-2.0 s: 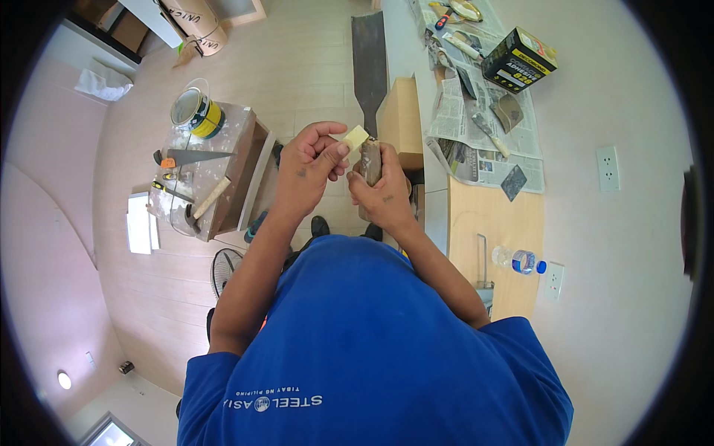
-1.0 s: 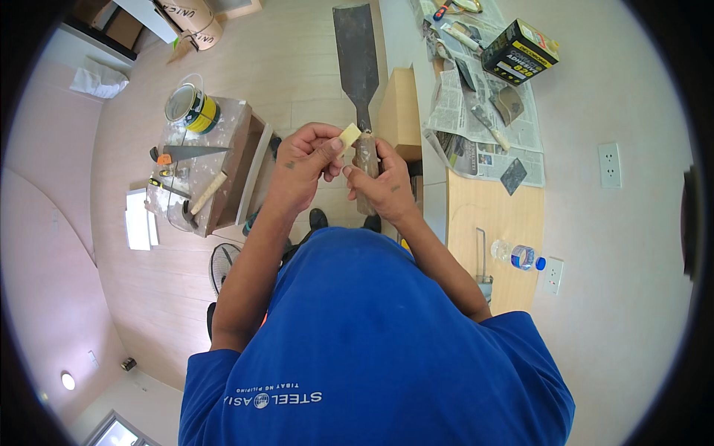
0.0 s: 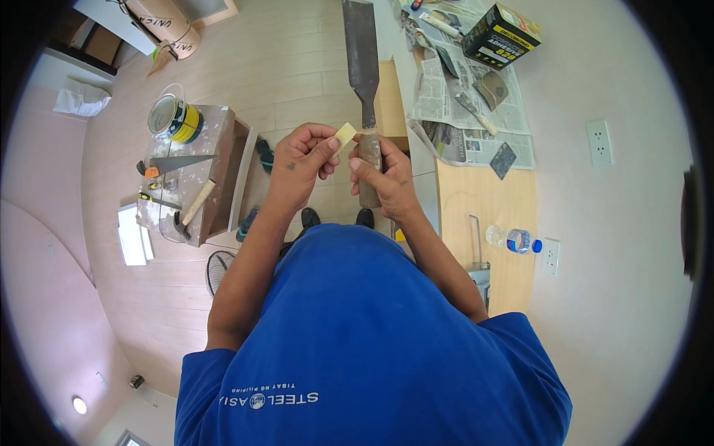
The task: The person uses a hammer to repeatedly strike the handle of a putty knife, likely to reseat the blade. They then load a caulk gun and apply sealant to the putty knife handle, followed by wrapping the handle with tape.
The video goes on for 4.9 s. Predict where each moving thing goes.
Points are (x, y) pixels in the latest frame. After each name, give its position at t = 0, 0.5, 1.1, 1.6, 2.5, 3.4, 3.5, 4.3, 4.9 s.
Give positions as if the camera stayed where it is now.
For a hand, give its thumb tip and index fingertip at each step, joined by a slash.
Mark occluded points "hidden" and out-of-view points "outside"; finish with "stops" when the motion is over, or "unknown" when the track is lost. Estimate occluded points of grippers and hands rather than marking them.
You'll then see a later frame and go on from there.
long putty knife with wooden handle: (367, 103) (357, 102) (365, 106) (367, 106) (373, 106) (377, 105) (377, 105) (381, 108) (378, 114)
small pale yellow strip: (344, 136) (343, 129) (359, 133) (357, 134) (356, 130) (366, 133) (366, 133) (359, 135) (364, 140)
left hand: (337, 139)/(338, 137) (335, 133)/(336, 130) (351, 136)/(351, 136) (350, 137)/(350, 135) (348, 134)/(350, 131) (360, 135)/(359, 133) (359, 135)/(359, 133) (353, 137)/(354, 136) (355, 142)/(357, 141)
right hand: (352, 161)/(354, 142) (349, 162)/(356, 138) (362, 158)/(366, 143) (360, 163)/(364, 147) (381, 152)/(371, 139) (366, 167)/(368, 147) (366, 167)/(367, 146) (379, 172)/(367, 153) (391, 178)/(368, 163)

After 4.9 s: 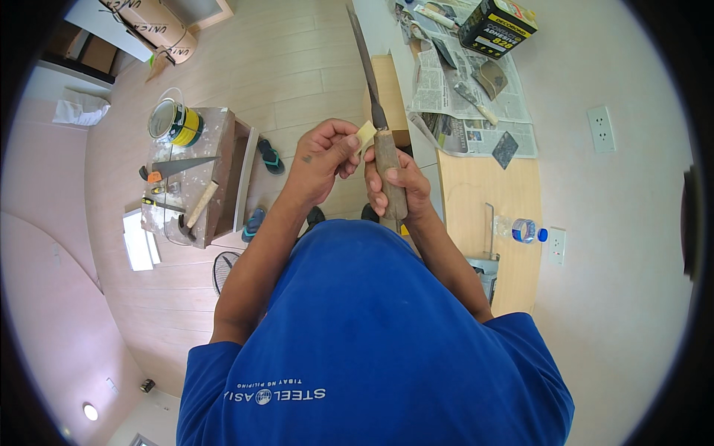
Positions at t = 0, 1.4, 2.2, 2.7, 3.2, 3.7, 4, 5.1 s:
long putty knife with wooden handle: (376, 107) (378, 106) (383, 94) (379, 100) (381, 98) (379, 100) (379, 102) (387, 105)
right hand: (392, 170)/(369, 157) (382, 167)/(366, 154) (379, 145)/(385, 132) (364, 155)/(379, 137) (363, 156)/(382, 134) (366, 159)/(375, 137) (368, 164)/(372, 141) (372, 165)/(374, 144)

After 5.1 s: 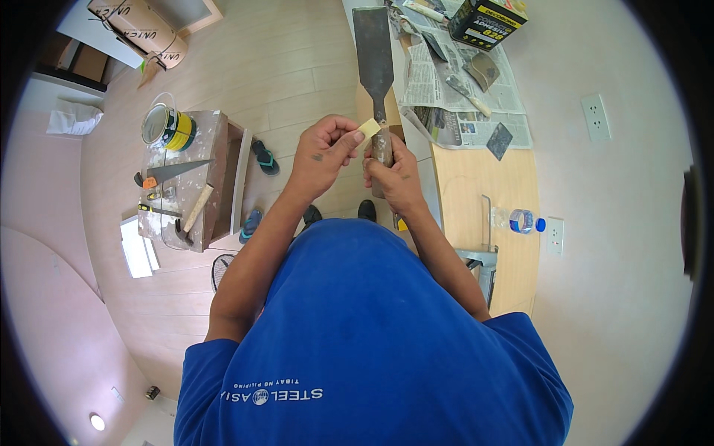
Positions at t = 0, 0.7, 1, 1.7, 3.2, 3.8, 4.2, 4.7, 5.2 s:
right hand: (366, 161)/(367, 139) (366, 162)/(368, 135) (366, 160)/(369, 133) (369, 160)/(371, 136) (401, 167)/(377, 155) (413, 170)/(385, 162) (406, 175)/(379, 164) stops

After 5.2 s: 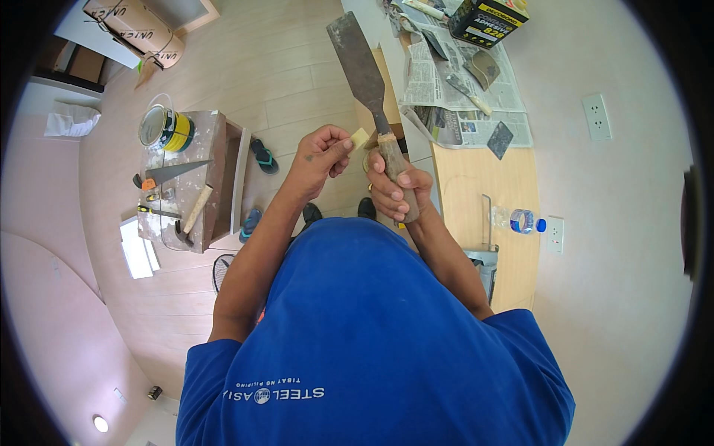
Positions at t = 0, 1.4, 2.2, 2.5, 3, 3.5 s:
long putty knife with wooden handle: (377, 111) (406, 78) (438, 127) (452, 133) (452, 104) (343, 39)
small pale yellow strip: (358, 139) (343, 150) (412, 166) hidden hidden hidden
left hand: (351, 139)/(349, 142) (336, 151)/(337, 151) (410, 170)/(412, 172) (462, 180)/(461, 184) (438, 156)/(442, 159) (334, 119)/(338, 95)
right hand: (407, 178)/(379, 166) (414, 122)/(432, 113) (438, 170)/(451, 161) (453, 181)/(460, 173) (444, 145)/(438, 134) (403, 16)/(369, 10)

